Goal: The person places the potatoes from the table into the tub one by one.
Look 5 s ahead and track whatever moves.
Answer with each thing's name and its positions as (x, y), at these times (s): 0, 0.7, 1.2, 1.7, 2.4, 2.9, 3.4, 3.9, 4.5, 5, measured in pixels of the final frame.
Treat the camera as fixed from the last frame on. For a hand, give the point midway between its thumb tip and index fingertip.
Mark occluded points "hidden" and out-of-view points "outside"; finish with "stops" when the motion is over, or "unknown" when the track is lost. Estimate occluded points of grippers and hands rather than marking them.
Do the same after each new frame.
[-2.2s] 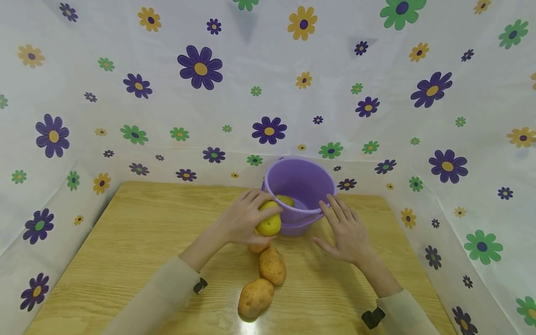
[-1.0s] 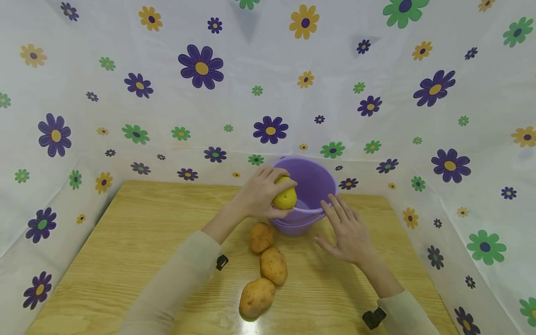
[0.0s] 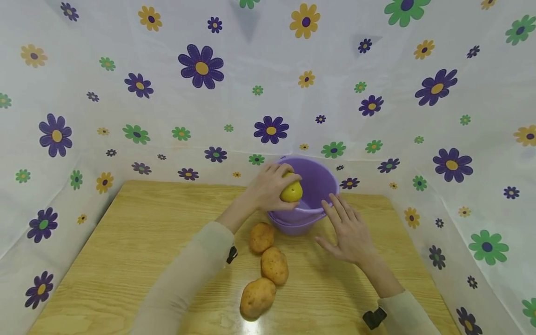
left hand: (300, 190) (300, 188) (299, 188) (299, 188) (296, 195) (288, 202) (283, 212) (282, 232) (276, 259) (271, 277)

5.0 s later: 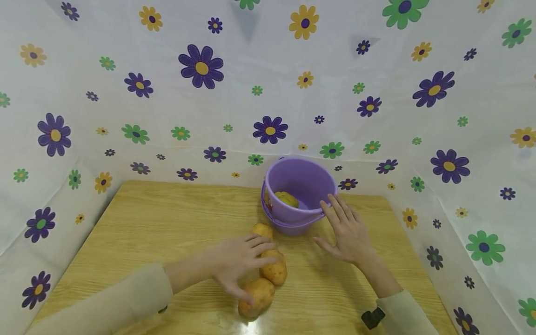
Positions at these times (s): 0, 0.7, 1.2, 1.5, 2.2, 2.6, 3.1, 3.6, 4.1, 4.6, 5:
large brown potato: (256, 298) (256, 298) (255, 300) (255, 300) (254, 304) (254, 303) (255, 300) (257, 292) (263, 277) (270, 264) (276, 251)
left hand: (270, 277) (266, 300) (265, 304) (264, 306) (263, 307) (263, 306) (265, 303) (267, 295) (272, 279) (279, 266) (286, 254)

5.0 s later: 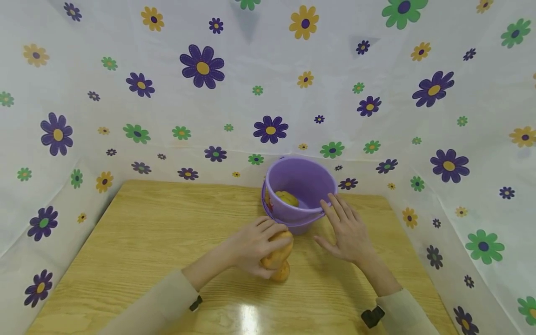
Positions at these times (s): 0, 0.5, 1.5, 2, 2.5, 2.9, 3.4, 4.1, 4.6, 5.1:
large brown potato: (276, 249) (285, 232) (295, 206) (298, 195) (294, 188) (292, 184) (290, 182) (288, 182) (290, 184) (307, 201)
left hand: (286, 253) (294, 235) (303, 211) (306, 199) (303, 189) (301, 186) (299, 184) (295, 182) (297, 184) (299, 190)

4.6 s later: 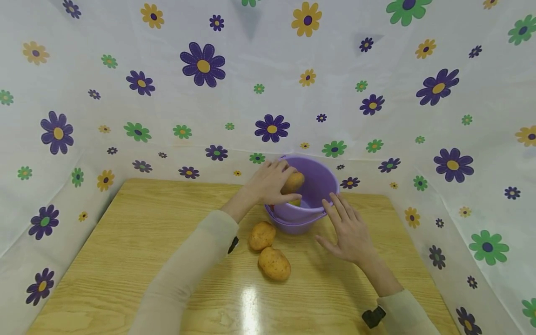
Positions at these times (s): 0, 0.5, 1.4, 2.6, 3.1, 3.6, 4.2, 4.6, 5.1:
large brown potato: (291, 183) (309, 200) stops
left hand: (299, 183) (301, 189) (296, 205) (290, 240) (288, 251) (288, 258) (287, 265) stops

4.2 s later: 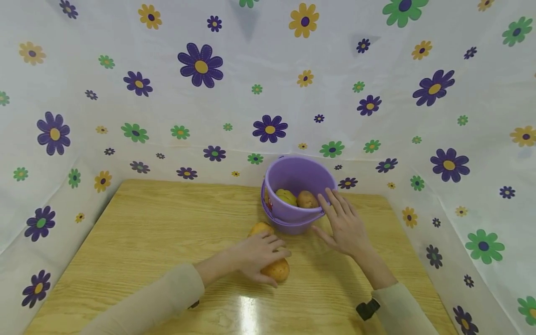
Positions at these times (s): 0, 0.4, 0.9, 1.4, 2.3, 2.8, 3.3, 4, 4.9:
speckled oval potato: (274, 266) (274, 266) (274, 266) (274, 267) (278, 265) (281, 261) (285, 255) (291, 236) (299, 202)
left hand: (285, 266) (286, 268) (286, 270) (284, 269) (287, 267) (290, 264) (293, 257) (299, 236) (307, 202)

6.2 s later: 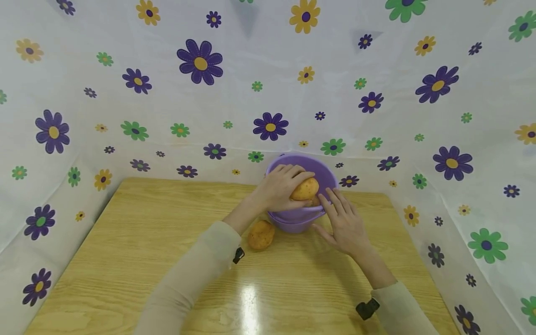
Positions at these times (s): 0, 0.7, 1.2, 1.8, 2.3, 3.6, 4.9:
speckled oval potato: (303, 188) (299, 185) (294, 189) (305, 200) stops
left hand: (311, 188) (308, 186) (304, 184) (301, 187) (294, 194) (277, 217) (272, 240)

